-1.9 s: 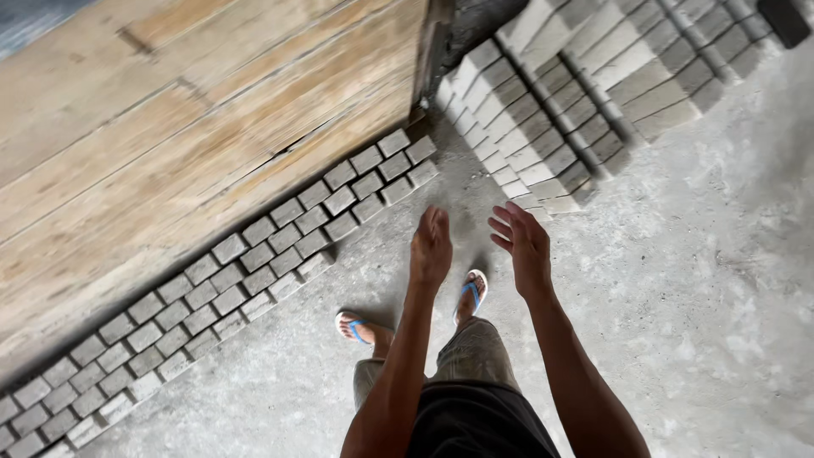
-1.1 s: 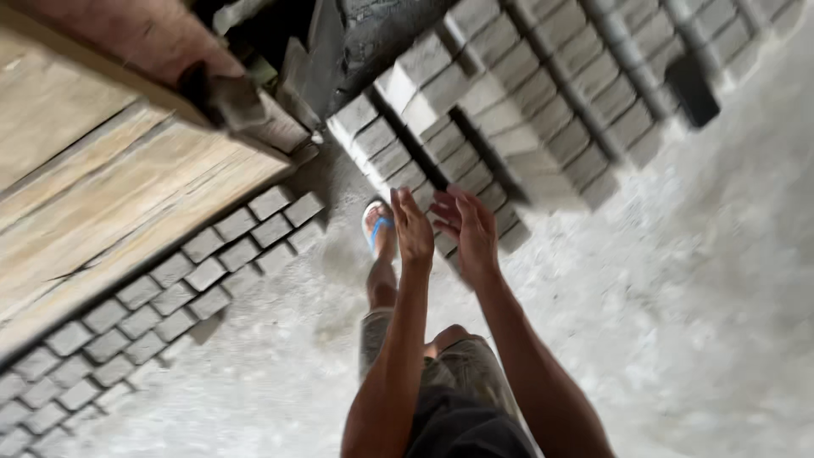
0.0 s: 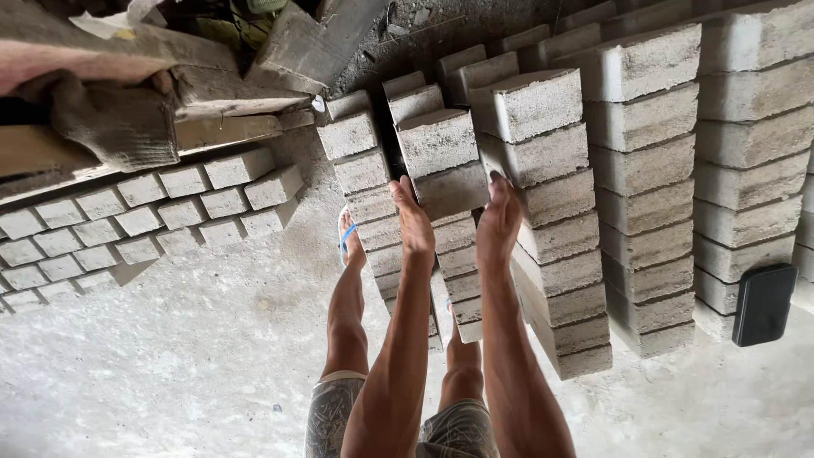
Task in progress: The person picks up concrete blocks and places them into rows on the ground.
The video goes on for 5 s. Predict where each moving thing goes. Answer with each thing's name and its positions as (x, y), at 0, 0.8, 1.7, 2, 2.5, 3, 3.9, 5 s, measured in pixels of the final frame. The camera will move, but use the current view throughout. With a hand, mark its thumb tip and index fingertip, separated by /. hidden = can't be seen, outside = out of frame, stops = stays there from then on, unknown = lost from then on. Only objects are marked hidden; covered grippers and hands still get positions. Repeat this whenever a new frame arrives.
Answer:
gray concrete block: (452, 190) (326, 353) outside (70, 353) (150, 273) (143, 274) (136, 270) (136, 270)
left hand: (387, 182)/(402, 174) (270, 345)/(294, 307) outside/(22, 454) (69, 354)/(86, 333) (131, 274)/(152, 261) (135, 284)/(143, 273) outside/(4, 425) outside/(173, 449)
right hand: (500, 180)/(488, 175) (334, 375)/(358, 354) outside (35, 381)/(57, 365) (145, 282)/(148, 277) (134, 284)/(150, 279) outside/(12, 396) outside

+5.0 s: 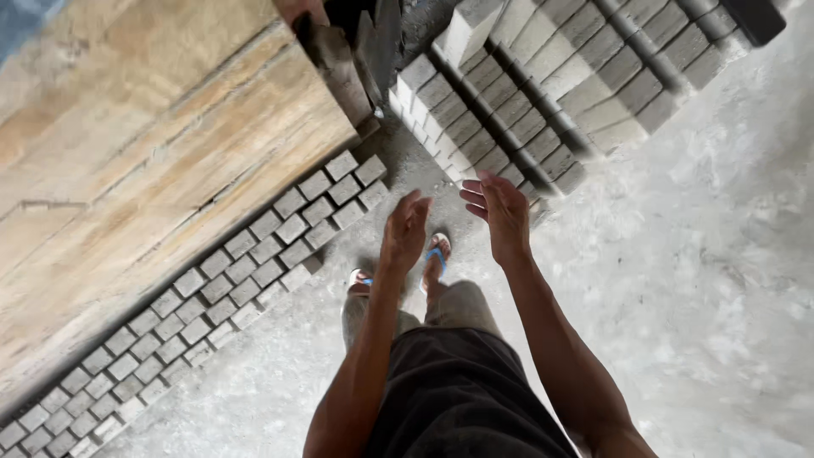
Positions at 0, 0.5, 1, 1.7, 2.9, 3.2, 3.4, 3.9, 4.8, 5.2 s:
gray concrete block: (471, 25) (471, 25) (471, 25) (474, 14) (299, 296) (314, 273) (323, 271) (325, 273) (318, 267) (318, 267)
left hand: (422, 204)/(420, 194) (453, 85)/(445, 100) (455, 33)/(451, 59) (458, 8)/(454, 40) (294, 307)/(294, 310) (313, 279)/(311, 282) (324, 276)/(319, 279) (326, 283)/(321, 285) (331, 298)/(339, 297) (407, 306)/(406, 294)
right hand: (485, 183)/(477, 173) (518, 71)/(509, 75) outside (484, 9)/(482, 0) (305, 298)/(306, 286) (323, 275)/(322, 269) (327, 273)/(328, 271) (326, 273)/(334, 274) (336, 283)/(342, 286) (446, 302)/(449, 291)

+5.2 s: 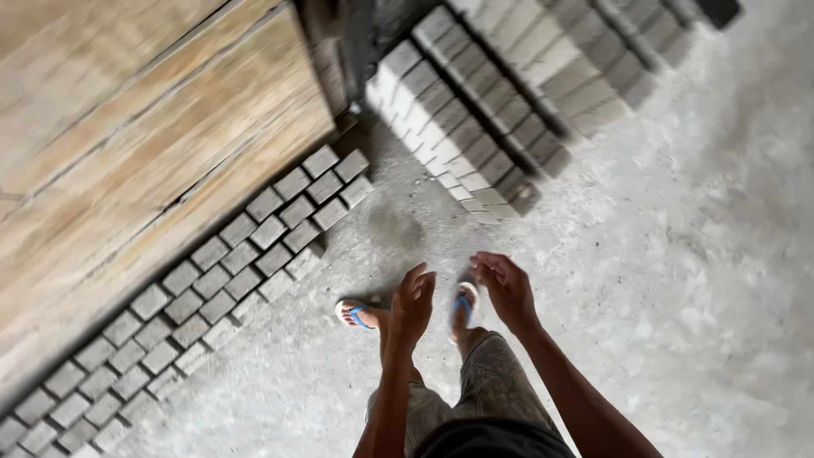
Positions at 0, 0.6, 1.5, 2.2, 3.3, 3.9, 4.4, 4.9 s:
black smartphone: (719, 10) (719, 10) (719, 10) outside (557, 89) (504, 107) (513, 113) (513, 113)
gray concrete block: hidden hidden hidden hidden hidden (615, 90) (620, 113) (630, 94)
left hand: (434, 275)/(427, 265) (649, 219)/(628, 209) (676, 56)/(659, 54) outside (571, 87)/(547, 93) (508, 117)/(498, 117) (594, 111)/(581, 114) (591, 110)/(578, 111)
right hand: (478, 266)/(476, 255) (716, 206)/(698, 199) (725, 31)/(705, 36) outside (562, 95)/(560, 65) (504, 124)/(514, 89) (618, 147)/(607, 146) (618, 98)/(606, 99)

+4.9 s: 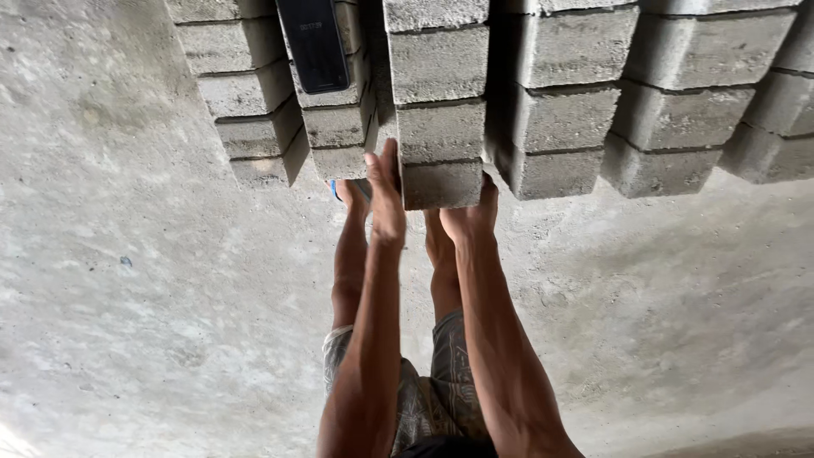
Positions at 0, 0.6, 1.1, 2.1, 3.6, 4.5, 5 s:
gray concrete block: (441, 183) (436, 191) (184, 271) outside outside outside outside
left hand: (366, 156)/(392, 132) (387, 168)/(395, 149) (144, 271)/(171, 240) outside (45, 15)/outside outside (259, 183)/(288, 156)
right hand: (469, 162)/(468, 145) (442, 175)/(451, 160) (231, 234)/(264, 203) outside outside outside (385, 262)/(385, 232)

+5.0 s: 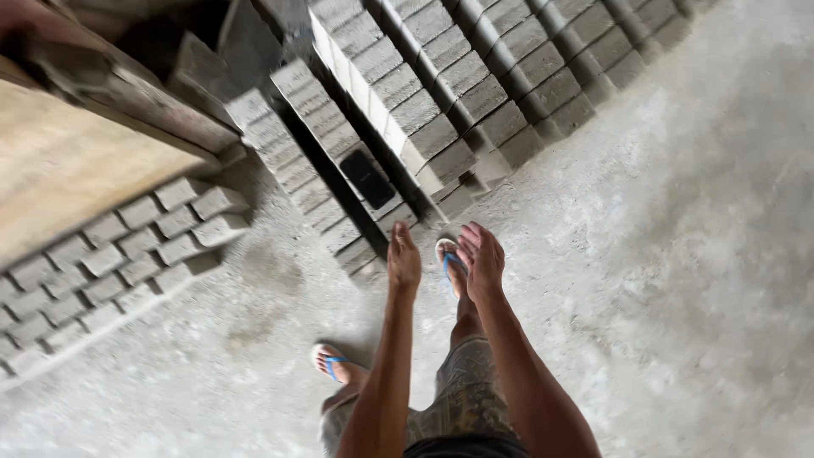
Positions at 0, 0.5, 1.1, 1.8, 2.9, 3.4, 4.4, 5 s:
gray concrete block: (445, 167) (450, 167) (448, 189) (188, 358) (210, 267) (214, 265) (208, 260) (208, 260)
left hand: (399, 221)/(400, 219) (411, 177)/(411, 182) (417, 206)/(416, 200) (176, 372)/(190, 349) (206, 284)/(216, 276) (196, 280)/(209, 272) (151, 331)/(160, 314) (363, 306)/(365, 281)
right hand: (481, 229)/(470, 224) (478, 146)/(470, 152) (465, 163)/(465, 171) (197, 330)/(224, 318) (228, 251)/(243, 259) (247, 262)/(245, 265) (194, 302)/(195, 293) (466, 318)/(443, 295)

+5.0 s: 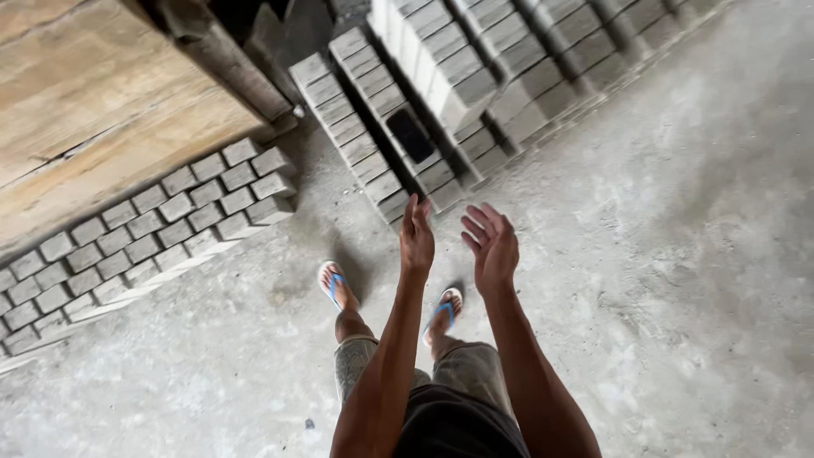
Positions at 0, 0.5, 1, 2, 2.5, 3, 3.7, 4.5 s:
gray concrete block: (471, 93) (471, 93) (469, 121) (485, 108) (359, 223) (273, 204) (289, 193) (276, 193)
left hand: (414, 208)/(415, 193) (456, 142)/(451, 136) (427, 117)/(429, 121) (463, 128)/(456, 123) (353, 246)/(360, 247) (298, 263)/(289, 254) (281, 204)/(292, 204) (305, 246)/(296, 238)
right hand: (504, 216)/(483, 204) (530, 147)/(515, 144) (499, 150)/(491, 156) (519, 116)/(512, 131) (391, 212)/(393, 205) (302, 194)/(318, 198) (320, 197)/(321, 193) (303, 206)/(301, 197)

